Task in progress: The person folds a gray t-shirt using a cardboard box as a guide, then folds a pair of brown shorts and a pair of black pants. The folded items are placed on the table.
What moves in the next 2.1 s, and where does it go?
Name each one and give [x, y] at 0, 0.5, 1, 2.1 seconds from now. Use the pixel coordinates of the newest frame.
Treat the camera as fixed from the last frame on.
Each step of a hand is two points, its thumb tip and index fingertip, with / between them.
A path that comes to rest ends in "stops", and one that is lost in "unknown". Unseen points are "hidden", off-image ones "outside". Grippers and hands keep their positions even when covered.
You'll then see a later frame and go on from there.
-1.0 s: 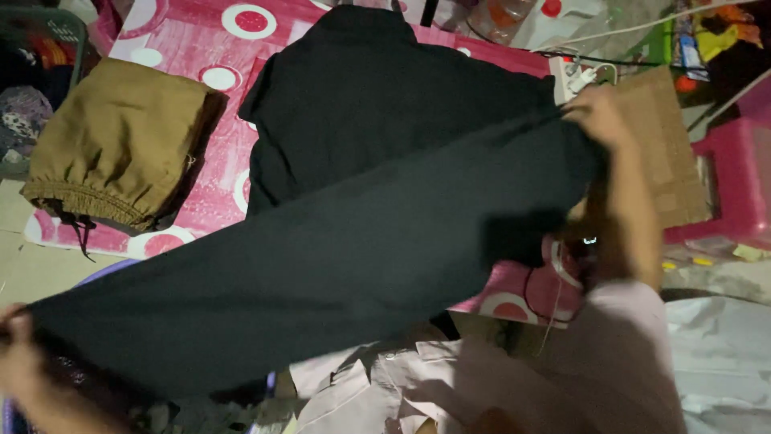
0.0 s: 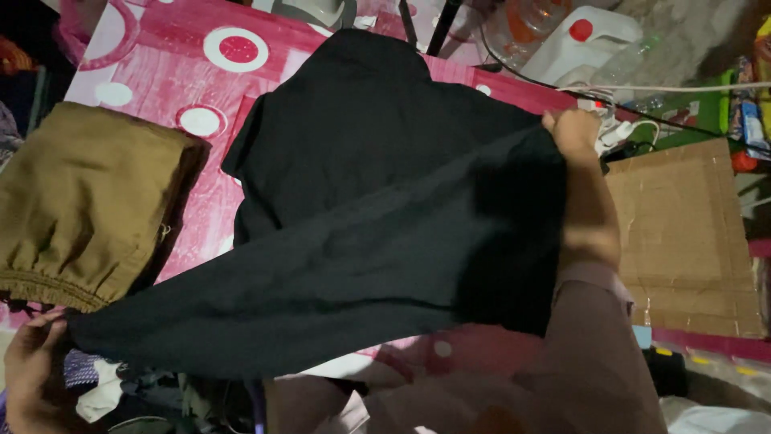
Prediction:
black pants: [373, 256] [386, 253] [386, 253] [393, 252]
left hand: [63, 321]/[59, 319] [148, 334]/[134, 329] [415, 313]/[417, 288] [198, 363]/[196, 358]
right hand: [541, 114]/[561, 123] [533, 192]/[536, 180] [504, 292]/[497, 277] [523, 286]/[512, 274]

